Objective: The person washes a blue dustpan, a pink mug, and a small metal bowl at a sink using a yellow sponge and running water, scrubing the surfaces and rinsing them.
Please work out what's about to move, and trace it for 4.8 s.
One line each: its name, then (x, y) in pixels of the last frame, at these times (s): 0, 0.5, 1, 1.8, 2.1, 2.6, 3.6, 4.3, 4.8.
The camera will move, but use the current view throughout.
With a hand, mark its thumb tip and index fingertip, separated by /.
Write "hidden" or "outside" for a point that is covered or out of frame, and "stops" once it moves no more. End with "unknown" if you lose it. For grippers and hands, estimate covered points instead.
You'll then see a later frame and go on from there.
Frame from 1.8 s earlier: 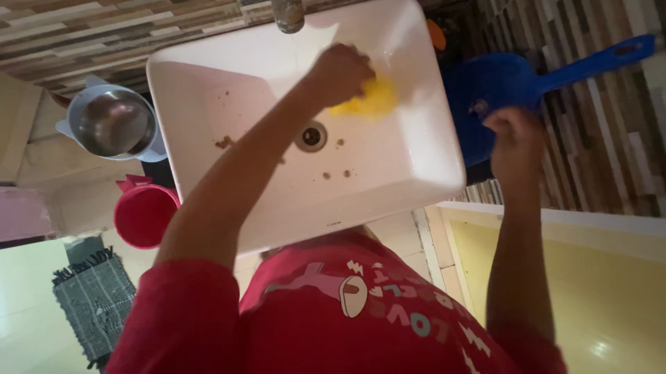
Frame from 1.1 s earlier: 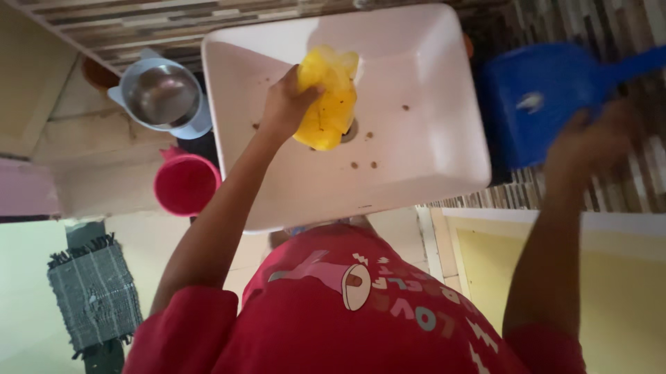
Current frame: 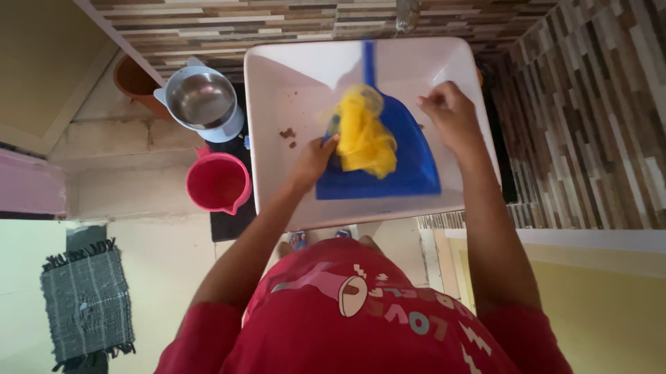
yellow mesh sponge: (363, 133) (371, 129) (370, 132) (402, 117) (395, 111) (354, 141) (353, 158) (406, 108) (406, 91)
left hand: (337, 135)/(333, 148) (344, 135)/(339, 146) (342, 136)/(337, 150) (342, 135)/(334, 153) (341, 134)/(333, 154) (341, 137)/(337, 149) (333, 132)/(331, 144) (345, 121)/(323, 97) unknown
right hand: (414, 103)/(427, 105) outside (442, 26)/(443, 28) (409, 105)/(411, 92) (405, 107)/(404, 99) (353, 158)/(352, 137) (356, 184)/(348, 171) (422, 90)/(412, 84) (424, 81)/(411, 69)

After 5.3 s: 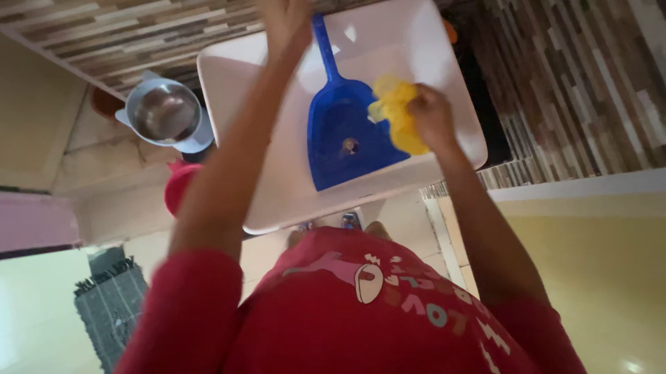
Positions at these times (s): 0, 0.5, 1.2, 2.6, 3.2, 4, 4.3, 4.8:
yellow mesh sponge: (401, 114) (358, 131) (363, 104) (378, 111) (362, 112) (391, 122) (372, 94) (363, 131)
blue dustpan: (348, 131) (341, 130) (358, 122) (376, 118) (372, 113) (373, 115) (371, 116) (378, 115)
right hand: (411, 101)/(403, 91) (357, 133)/(358, 115) (366, 95)/(367, 87) (377, 118)/(371, 107) (363, 119)/(358, 99) (402, 137)/(391, 131) (368, 101)/(368, 89) (372, 133)/(362, 128)

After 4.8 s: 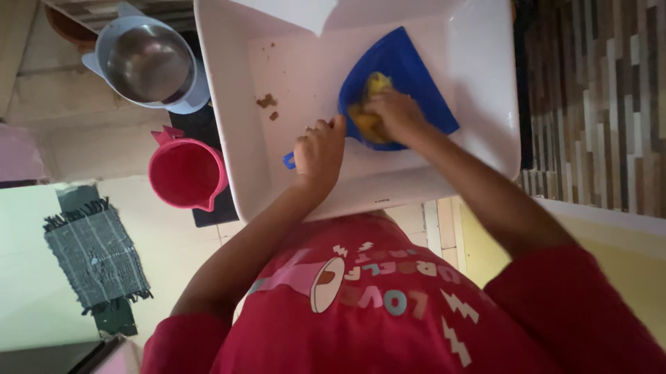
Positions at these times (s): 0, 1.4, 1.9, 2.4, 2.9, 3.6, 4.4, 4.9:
yellow mesh sponge: (371, 109) (369, 121) (418, 88) (401, 71) (376, 58) (366, 92) (395, 99) (441, 72)
blue dustpan: (389, 99) (395, 96) (386, 97) (379, 94) (375, 92) (377, 91) (396, 85) (395, 82)
left hand: (328, 129)/(329, 128) (317, 131)/(324, 122) (315, 137)/(321, 124) (310, 138)/(319, 122) (309, 138)/(314, 128) (311, 134)/(315, 132) (315, 130)/(323, 124) (315, 130)/(318, 130)
right hand: (381, 112)/(370, 105) (370, 123)/(361, 113) (420, 99)/(415, 76) (404, 77)/(402, 66) (372, 65)/(370, 67) (368, 97)/(360, 82) (403, 121)/(383, 118) (412, 83)/(424, 72)

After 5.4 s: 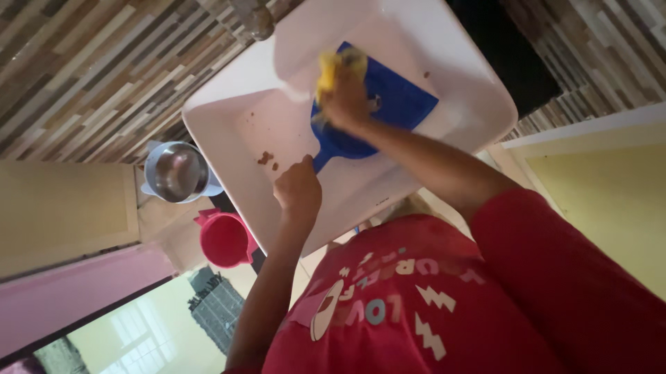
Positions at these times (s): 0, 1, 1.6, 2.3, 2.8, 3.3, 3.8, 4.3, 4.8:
yellow mesh sponge: (337, 77) (395, 98) (328, 117) (399, 59) (360, 40) (348, 45) (330, 84) (359, 94) (301, 134)
blue dustpan: (361, 106) (358, 121) (327, 109) (311, 95) (313, 82) (313, 48) (326, 55) (271, 85) (338, 129)
left hand: (305, 172)/(307, 168) (313, 163)/(310, 159) (310, 167)/(301, 159) (300, 176)/(280, 168) (300, 162)/(288, 154) (305, 148)/(293, 138) (321, 164)/(307, 144) (307, 145)/(308, 146) (320, 171)/(321, 176)
right hand: (327, 91)/(336, 68) (388, 120)/(385, 98) (321, 102)/(315, 110) (408, 48)/(393, 41) (364, 47)/(364, 19) (334, 85)/(330, 61) (315, 81)/(314, 62) (342, 78)/(341, 67) (302, 141)/(292, 120)

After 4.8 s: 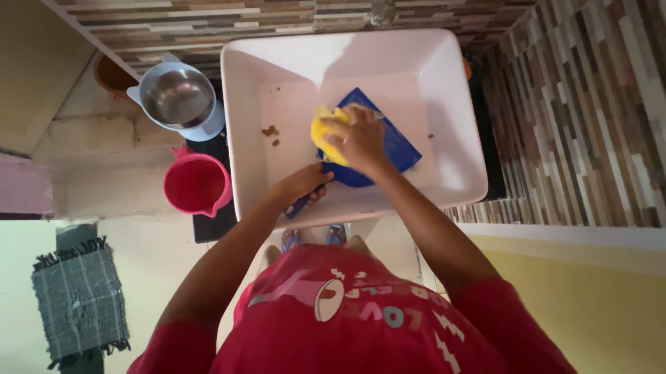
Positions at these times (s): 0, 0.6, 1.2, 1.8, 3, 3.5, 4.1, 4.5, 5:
yellow mesh sponge: (333, 133) (378, 124) (336, 141) (328, 127) (331, 102) (398, 112) (383, 75) (376, 141) (386, 147)
blue dustpan: (368, 145) (353, 147) (366, 137) (372, 109) (369, 105) (366, 99) (370, 127) (359, 69) (424, 59)
left hand: (334, 174)/(331, 179) (329, 181)/(326, 185) (339, 183)/(329, 185) (330, 180)/(322, 168) (335, 169)/(328, 168) (332, 174)/(321, 173) (323, 187)/(319, 178) (330, 149)/(316, 128) (368, 146)/(371, 130)
right hand: (331, 139)/(332, 117) (378, 128)/(388, 111) (339, 150)/(332, 141) (324, 131)/(324, 119) (325, 118)/(334, 97) (388, 134)/(405, 110) (380, 86)/(377, 69) (405, 124)/(388, 117) (397, 131)/(398, 117)

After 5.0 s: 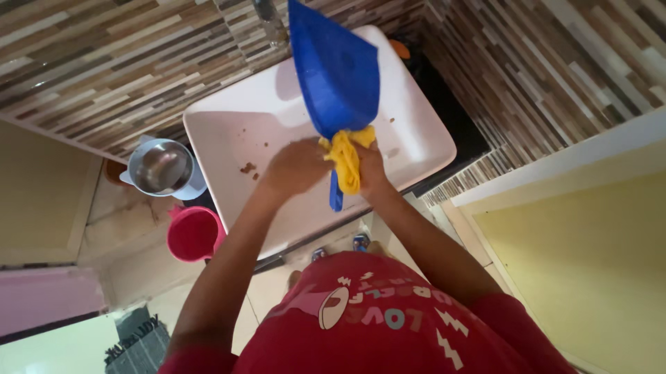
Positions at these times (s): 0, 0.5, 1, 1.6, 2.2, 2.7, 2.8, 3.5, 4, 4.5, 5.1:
yellow mesh sponge: (348, 157) (349, 144) (372, 143) (366, 173) (384, 186) (378, 187) (376, 182) (414, 168) (388, 158) (385, 173) (295, 147)
blue dustpan: (337, 73) (349, 37) (370, 34) (471, 73) (466, 96) (473, 94) (472, 95) (433, 107) stops
pink plastic mug: (195, 234) (195, 234) (195, 234) (195, 234) (195, 234) (195, 234) (195, 234) (195, 234) (149, 248) (199, 181) (273, 161)
left hand: (329, 161)/(327, 147) (335, 44)/(341, 43) (358, 26)/(359, 32) (448, 15)/(447, 20) (467, 37)/(473, 47) (460, 39)/(464, 55) (453, 40)/(448, 57) (329, 170)/(326, 156) (170, 270)/(174, 260) (181, 200)/(173, 189) (255, 146)/(267, 151)
right hand: (351, 139)/(349, 126) (353, 122)/(350, 112) (367, 126)/(368, 114) (352, 149)/(354, 135) (358, 150)/(356, 142) (358, 151)/(357, 144) (360, 148)/(360, 136) (404, 151)/(424, 126) (381, 150)/(381, 130) (378, 174)/(373, 158) (274, 124)/(282, 115)

